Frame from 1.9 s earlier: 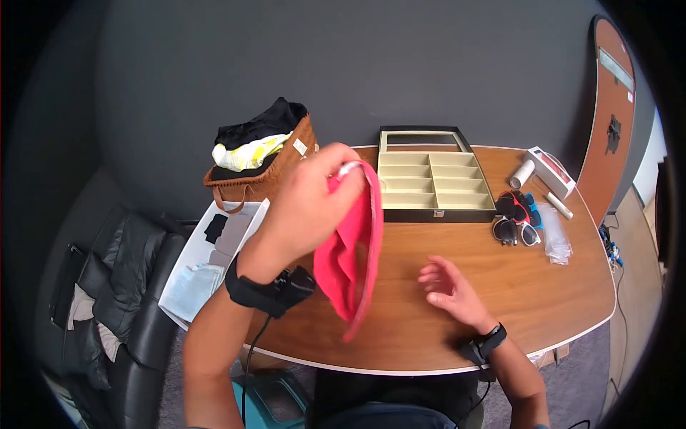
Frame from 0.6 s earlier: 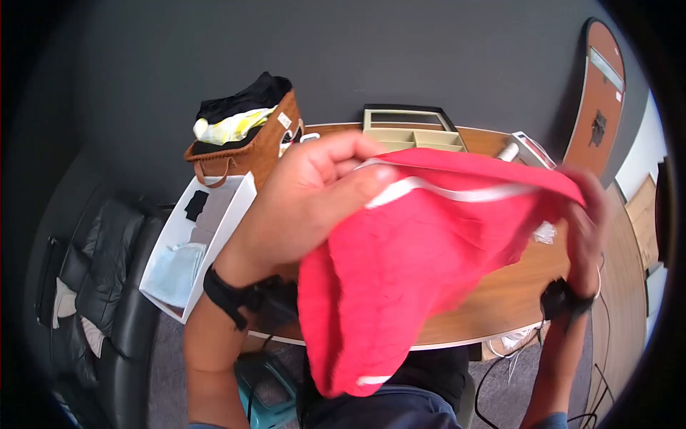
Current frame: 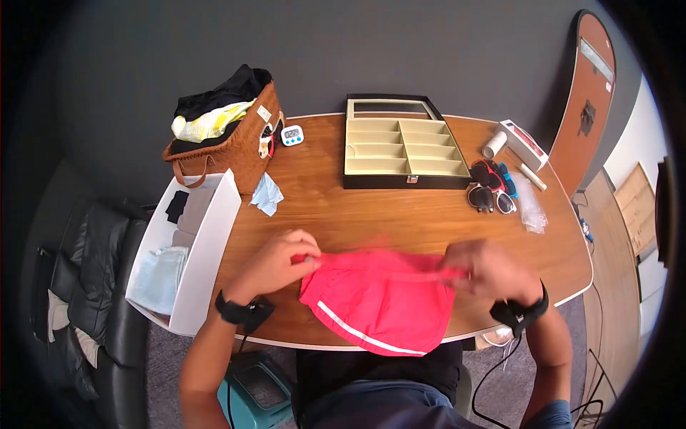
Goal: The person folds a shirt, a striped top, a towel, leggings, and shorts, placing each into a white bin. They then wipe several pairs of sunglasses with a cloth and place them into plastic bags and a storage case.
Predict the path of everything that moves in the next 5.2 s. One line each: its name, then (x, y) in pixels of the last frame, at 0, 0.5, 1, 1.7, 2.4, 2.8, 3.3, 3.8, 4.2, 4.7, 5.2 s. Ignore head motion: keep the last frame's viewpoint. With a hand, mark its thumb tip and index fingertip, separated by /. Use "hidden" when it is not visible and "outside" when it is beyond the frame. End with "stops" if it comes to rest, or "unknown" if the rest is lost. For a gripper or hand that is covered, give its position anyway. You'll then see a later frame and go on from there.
red shorts with white stripe: (381, 300) (367, 311) (361, 284) (395, 307) (165, 221) (172, 266) (162, 272) stops
stack of clear plastic bags: (531, 206) (531, 206) (531, 206) (531, 206) (531, 206) (531, 206) (531, 206) (528, 195) (524, 245) (471, 258) (396, 277)
left hand: (317, 263)/(317, 254) (323, 278)/(311, 262) (322, 233)/(315, 220) (380, 293)/(374, 280) (125, 216)/(125, 210) (160, 252)/(154, 236) (370, 256)/(369, 249) (362, 254)/(363, 249) (363, 255)/(363, 250) (360, 254)/(361, 249) (342, 238)/(344, 234)
right hand: (452, 286)/(444, 273) (383, 321)/(373, 302) (385, 299)/(369, 284) (406, 281)/(417, 237) (357, 286)/(353, 280) (357, 280)/(354, 277) (485, 178)/(501, 159) (525, 215)/(528, 206) (525, 276)/(528, 258) (479, 288)/(483, 253) (430, 232)/(431, 220)

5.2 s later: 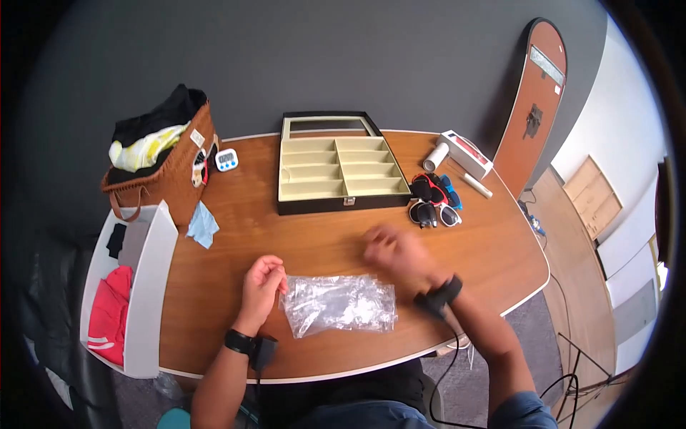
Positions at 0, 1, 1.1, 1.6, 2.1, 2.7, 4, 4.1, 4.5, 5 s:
black sunglasses: (422, 213) (409, 263) (393, 261) (299, 238) stops
cream-framed sunglasses: hidden (412, 211) (412, 211) (419, 223) (378, 229) (378, 229) (327, 246) (329, 245) (359, 253) (355, 269)
red-framed sunglasses: (431, 189) (431, 189) (431, 189) (431, 189) (431, 189) (437, 200) (368, 231) stops
white-framed sunglasses: (448, 214) (448, 214) (448, 214) (448, 214) (448, 214) (446, 223) (407, 241) stops
blue-framed sunglasses: (450, 192) (450, 192) (450, 192) (450, 192) (450, 192) (452, 197) (394, 213) stops
dark black-framed sunglasses: hidden (431, 177) (431, 177) (431, 177) (431, 177) (442, 193) (359, 218) stops
light blue cleaning cloth: (202, 225) (202, 225) (202, 225) (202, 225) (202, 225) (202, 225) (202, 225) (202, 225) (206, 219) (332, 253)
left hand: (280, 270)/(281, 266) (287, 270)/(288, 267) (287, 270)/(287, 267) (286, 271)/(287, 268) (286, 272)/(287, 269) (287, 272)/(288, 269) (285, 270)/(287, 266) (285, 270)/(287, 266) (209, 227)/(201, 218) (329, 274)/(328, 265)
right hand: (370, 257)/(371, 244) (425, 274)/(425, 268) (409, 274)/(408, 266) (418, 224)/(424, 222) (399, 227)/(397, 214) (442, 214)/(450, 200) (335, 260)/(345, 255) (340, 253)/(347, 253) (374, 253)/(372, 256) (367, 263)/(351, 262)

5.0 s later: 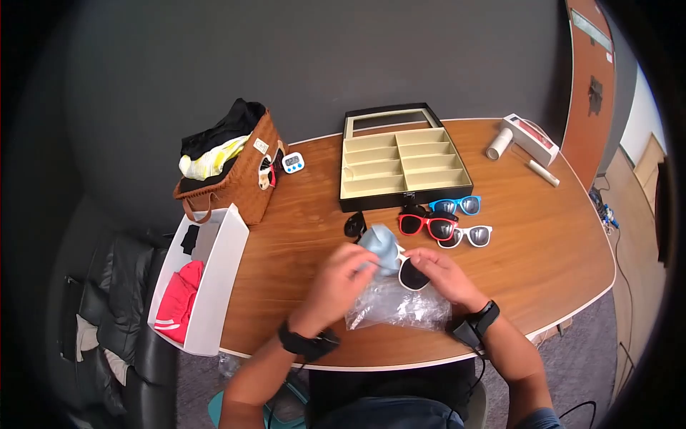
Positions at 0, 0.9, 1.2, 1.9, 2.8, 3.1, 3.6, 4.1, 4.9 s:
cream-framed sunglasses: (404, 264) (416, 263) (412, 275) (418, 275) (437, 242) (426, 254) (410, 274) (432, 252) (425, 278)
light blue cleaning cloth: (379, 248) (370, 230) (387, 242) (405, 249) (333, 247) (319, 253) stops
left hand: (372, 268)/(373, 260) (368, 243)/(372, 239) (375, 247)/(380, 240) (407, 259)/(406, 248) (321, 258)/(319, 253) (387, 300)/(383, 293) (355, 251)/(371, 275) (404, 284)/(394, 280) (382, 296)/(369, 292)
right hand: (415, 259)/(401, 257) (412, 274)/(414, 271) (414, 275)/(411, 277) (412, 274)/(414, 292) (436, 237)/(416, 246) (423, 248)/(402, 260) (410, 276)/(394, 286) (431, 251)/(418, 258) (426, 288)/(423, 272)

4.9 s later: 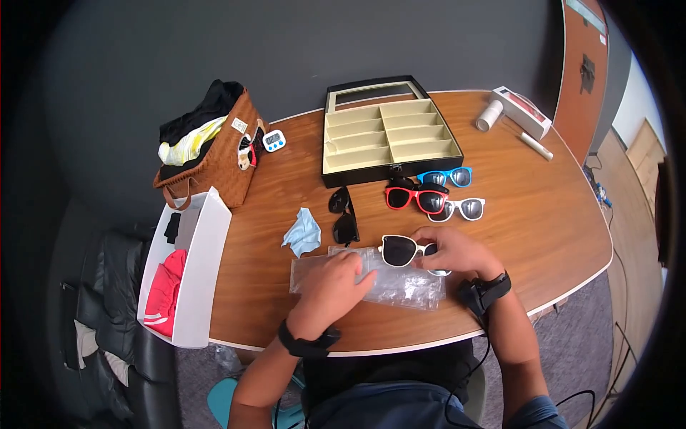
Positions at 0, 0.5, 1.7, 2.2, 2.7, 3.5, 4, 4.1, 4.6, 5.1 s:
black sunglasses: (343, 216) (343, 216) (343, 216) (343, 216) (343, 216) (343, 216) (343, 216) (343, 216) (339, 218) (371, 233)
cream-framed sunglasses: (416, 254) (409, 267) (383, 261) (356, 254) (357, 209) (357, 162) (353, 163) (349, 163) (357, 163) (357, 163)
light blue cleaning cloth: (302, 233) (302, 233) (302, 233) (302, 233) (302, 233) (300, 228) (298, 228) (297, 229) (299, 224) (330, 212)
clear plastic bag: (313, 273) (309, 273) (361, 274) (353, 263) (400, 268) (356, 159) (352, 163) (348, 163) (360, 162) (360, 162)
left hand: (371, 275)/(356, 272) (368, 275)/(357, 278) (358, 264)/(355, 270) (344, 253)/(346, 262) (396, 296)/(396, 294) (300, 239)/(298, 229) (297, 234)/(297, 230) (298, 234)/(297, 230) (300, 228)/(298, 222) (330, 224)/(328, 217)
right hand: (418, 265)/(413, 248) (413, 278)/(408, 258) (400, 264)/(390, 242) (400, 269)/(396, 237) (403, 236)/(374, 255) (360, 160)/(355, 151) (359, 163)/(357, 161) (354, 164)/(354, 161) (339, 220)/(350, 219) (378, 239)/(373, 235)

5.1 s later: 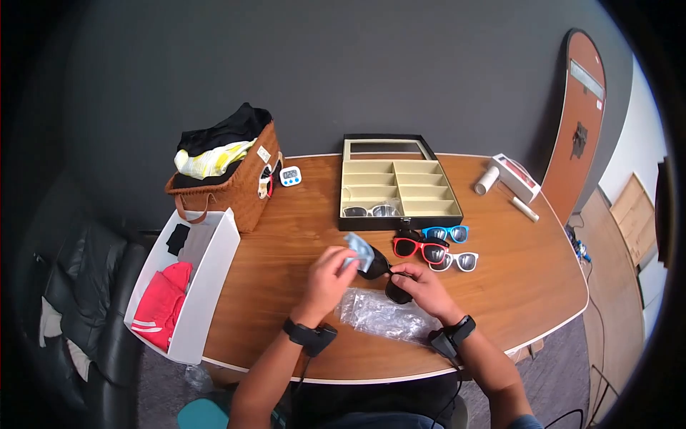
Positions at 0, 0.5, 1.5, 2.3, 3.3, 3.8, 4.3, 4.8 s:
black sunglasses: (386, 275) (405, 259) (405, 287) (409, 274) (395, 286) (424, 265) (475, 314) (463, 338)
light blue cleaning cloth: (358, 252) (412, 286) (389, 267) (396, 288) (336, 263) stops
left hand: (354, 263)/(353, 256) (413, 306)/(416, 301) (389, 274)/(393, 264) (387, 297)/(394, 291) (375, 263)/(383, 259) (409, 273)/(409, 258) (441, 342)/(424, 336) (430, 333)/(420, 335)
right hand: (393, 280)/(388, 276) (421, 256)/(406, 264) (402, 281)/(391, 297) (403, 271)/(386, 278) (400, 279)/(378, 299) (442, 299)/(415, 272) (477, 344)/(476, 311) (477, 359)/(470, 330)

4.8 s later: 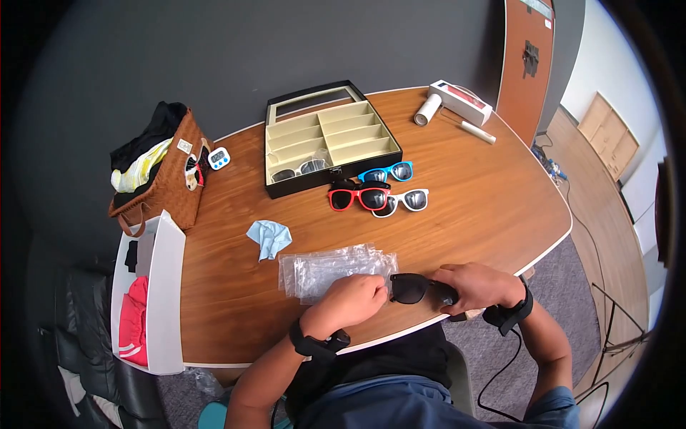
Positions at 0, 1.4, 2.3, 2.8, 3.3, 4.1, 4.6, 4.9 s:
black sunglasses: (424, 290) (319, 264) (346, 152) (345, 154) stops
clear plastic bag: (301, 168) (301, 168) (301, 168) (301, 168) (300, 168) (284, 171) (283, 174) (296, 171)
clear plastic bag: (338, 281) (320, 264) (343, 152) (342, 154) stops
left hand: (384, 291)/(375, 294) (320, 250)/(322, 262) (268, 238)/(266, 232) (263, 233)/(262, 232) (263, 233)/(261, 233) (263, 233)/(261, 232) (263, 233)/(261, 229) (269, 237)/(257, 226)
right hand: (446, 312)/(431, 279) (359, 264)/(354, 229) (368, 149)/(360, 145) (364, 151)/(364, 150) (325, 161)/(325, 160) (291, 167)/(299, 161) (287, 174)/(295, 166) (333, 181)/(340, 171)

